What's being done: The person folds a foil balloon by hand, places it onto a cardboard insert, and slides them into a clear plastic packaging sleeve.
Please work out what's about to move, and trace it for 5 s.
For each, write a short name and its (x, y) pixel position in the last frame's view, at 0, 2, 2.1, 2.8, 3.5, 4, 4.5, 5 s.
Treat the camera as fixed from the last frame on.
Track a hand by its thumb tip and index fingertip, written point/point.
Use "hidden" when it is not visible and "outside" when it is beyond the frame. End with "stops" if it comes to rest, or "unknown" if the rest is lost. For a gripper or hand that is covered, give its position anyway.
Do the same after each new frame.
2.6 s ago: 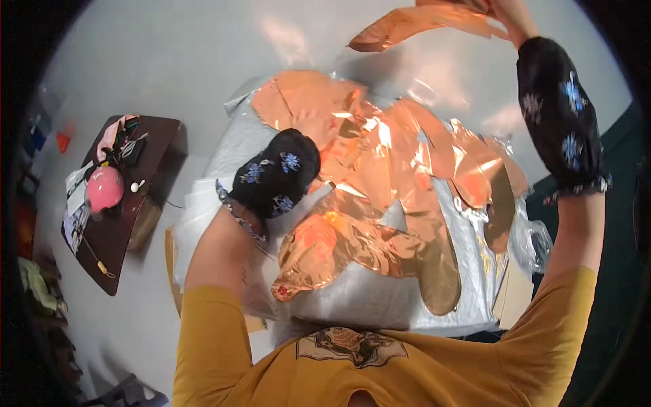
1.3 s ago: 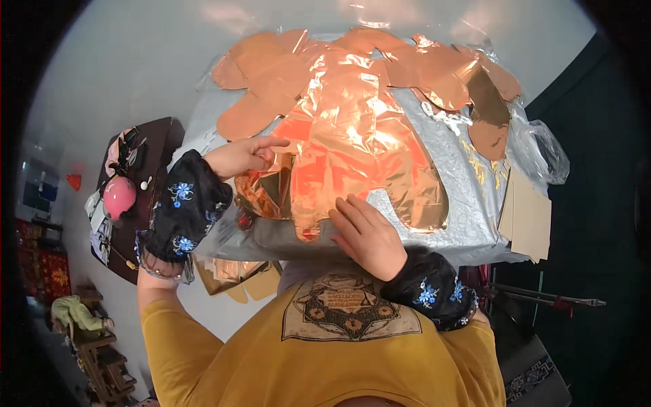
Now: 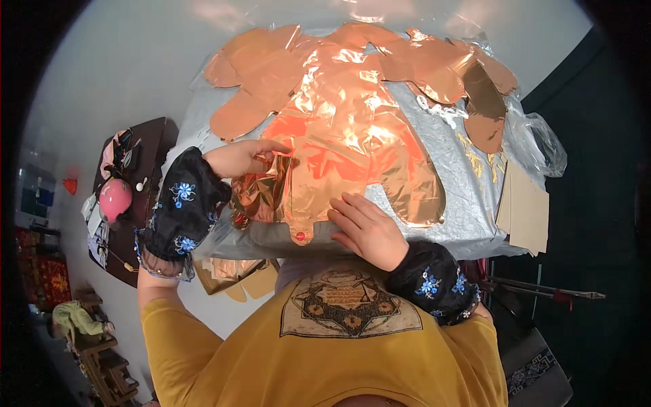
copper foil balloon with red valve: (325, 173) (333, 177) (333, 177) (342, 172) stops
copper foil balloon: (480, 97) (480, 97) (480, 97) (480, 97) (456, 80) (453, 74) (457, 67) (446, 74)
left hand: (264, 171)/(290, 152) (262, 185)/(283, 165) (261, 184)/(280, 165) (315, 108)/(324, 95) (386, 95)/(384, 96) (383, 94)/(380, 93) (374, 84)/(369, 90) (368, 84)/(366, 85)
right hand: (338, 235)/(335, 212) (353, 235)/(348, 217) (353, 235)/(348, 217) (448, 116)/(449, 92) (456, 76)/(460, 82) (445, 71)/(455, 69) (471, 49)/(471, 43) (452, 62)/(454, 62)

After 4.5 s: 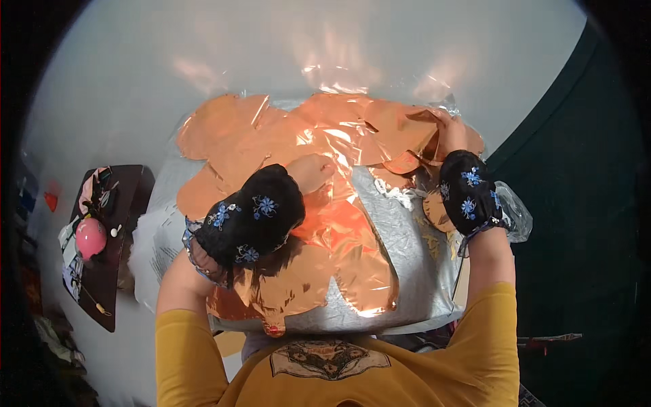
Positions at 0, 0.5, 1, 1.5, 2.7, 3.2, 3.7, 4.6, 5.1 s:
copper foil balloon: (417, 137) (407, 144) (418, 144) (431, 155) (445, 127) (444, 101) (428, 127) (400, 95) (396, 64)
left hand: (330, 168)/(326, 172) (324, 167)/(324, 167) (310, 169)/(310, 169) (316, 168)/(316, 169) (314, 173)/(315, 174) (315, 179)/(317, 177) (402, 104)/(405, 122) (372, 71)/(373, 72) (380, 25)/(384, 26)
right hand: (431, 118)/(431, 111) (413, 131)/(415, 131) (419, 122)/(425, 116) (439, 139)/(440, 141) (467, 94)/(469, 95) (493, 71)/(485, 75) (464, 108)/(469, 110) (430, 137)/(423, 134) (427, 133)/(423, 130)

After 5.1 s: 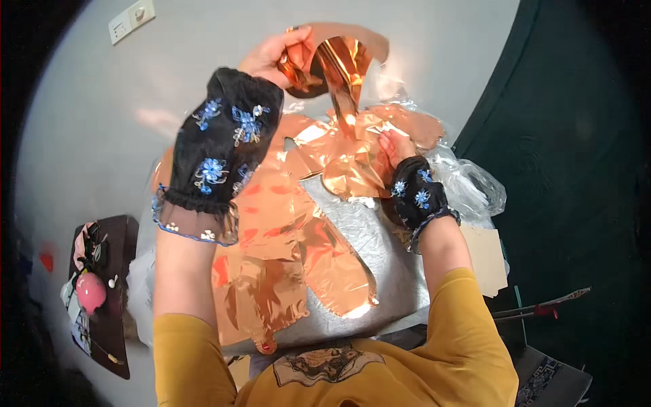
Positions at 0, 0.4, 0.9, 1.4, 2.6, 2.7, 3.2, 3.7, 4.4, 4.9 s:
copper foil balloon: (341, 69) (289, 187) (275, 258) (272, 271) (273, 277) (274, 277) (270, 277) (269, 276) (271, 274) (266, 276)
left hand: (314, 35)/(319, 35) (239, 176)/(247, 149) (246, 274)/(252, 259) (244, 312)/(246, 289) (235, 302)/(238, 281) (233, 301)/(236, 279) (223, 297)/(227, 277) (224, 293)/(227, 274) (226, 293)/(230, 277) (203, 289)/(200, 267)
right hand: (394, 131)/(389, 128) (383, 129)/(370, 137) (302, 213)/(303, 218) (297, 211)/(302, 218) (360, 237)/(355, 241) (360, 243)/(355, 246) (365, 251)/(359, 255) (366, 252)/(362, 258) (362, 255)/(355, 259) (360, 257)/(355, 261)

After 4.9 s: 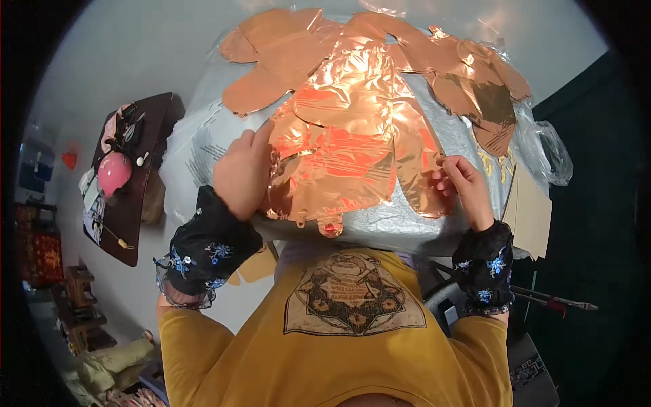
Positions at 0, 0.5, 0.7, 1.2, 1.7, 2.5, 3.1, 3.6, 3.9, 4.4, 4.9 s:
copper foil balloon with red valve: (331, 223) (331, 223) (331, 223) (331, 223) (331, 223) (329, 223) (334, 210) (335, 210) (335, 210) (343, 213) (342, 211)
copper foil balloon: (348, 153) (351, 155) (352, 154) (340, 153) (324, 162) (333, 163) (339, 169) (341, 169) (342, 169) (349, 169) (341, 165)
left hand: (267, 157)/(270, 131) (335, 190)/(346, 168) (333, 191)/(345, 168) (337, 191)/(346, 169) (276, 156)/(271, 148) (316, 157)/(314, 163) (306, 183)/(313, 162) (315, 192)/(326, 170) (321, 193)/(332, 173) (337, 195)/(340, 178) (336, 194)/(336, 179)
right hand: (446, 162)/(437, 165) (404, 152)/(399, 152) (395, 149)/(394, 148) (354, 151)/(353, 132) (352, 150)/(351, 131) (351, 151)/(350, 134) (354, 162)/(351, 135) (355, 168)/(352, 133) (355, 169)/(351, 132) (366, 162)/(361, 133) (348, 156)/(351, 148)

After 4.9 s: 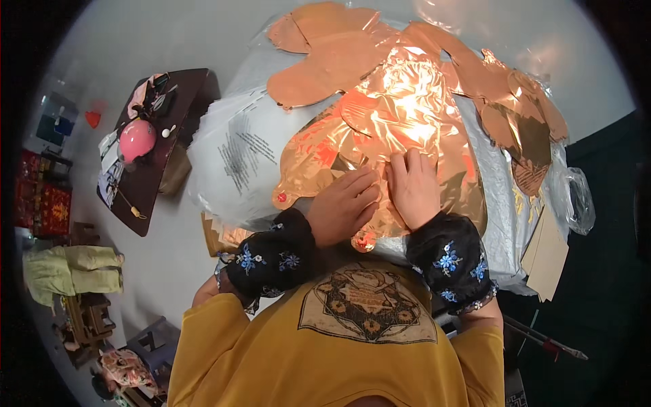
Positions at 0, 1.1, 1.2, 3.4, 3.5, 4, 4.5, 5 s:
large copper foil letter balloon: (402, 127) (407, 127) (409, 128) (420, 143) (421, 143) (413, 141) (417, 143) (419, 140)
copper foil balloon with red valve: (374, 224) (371, 204) (371, 204) hidden hidden hidden hidden hidden
copper foil balloon: (382, 178) (380, 157) (380, 157) hidden hidden hidden hidden hidden
left hand: (373, 207)/(376, 192) (349, 113)/(343, 121) (352, 113)/(346, 121) (394, 105)/(406, 100) (396, 106)/(403, 101) (379, 139)/(385, 114) (377, 192)/(375, 156) (379, 193)/(376, 158)
right hand: (391, 170)/(396, 163) (387, 167)/(389, 144) (387, 167)/(389, 143) (389, 176)/(394, 160) (390, 174)/(394, 159) (389, 179)/(394, 154) (392, 178)/(402, 149) (415, 172)/(408, 150)

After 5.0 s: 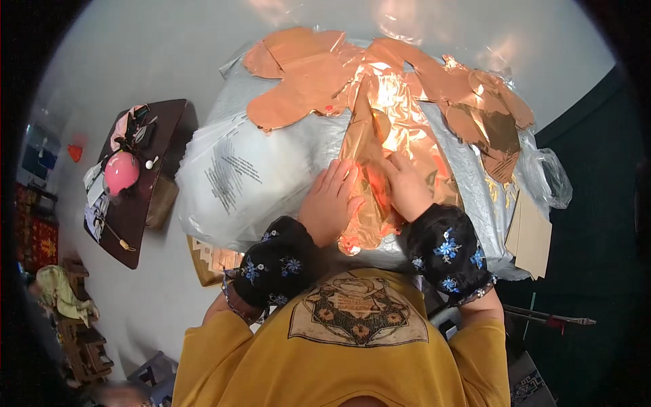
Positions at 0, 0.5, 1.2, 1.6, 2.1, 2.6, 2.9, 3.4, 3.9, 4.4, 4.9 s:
left hand: (360, 201)/(354, 168) (362, 205)/(360, 174) (374, 204)/(374, 175) (379, 206)/(379, 176) stops
right hand: (391, 178)/(382, 158) (400, 180)/(393, 163) (401, 182)/(394, 166) (402, 181)/(394, 163) (358, 165)/(355, 134) (355, 145)/(357, 112) (356, 136)/(359, 105) (458, 170)/(464, 161) (441, 218)/(461, 199) (416, 207)/(420, 185) (377, 225)/(383, 192)

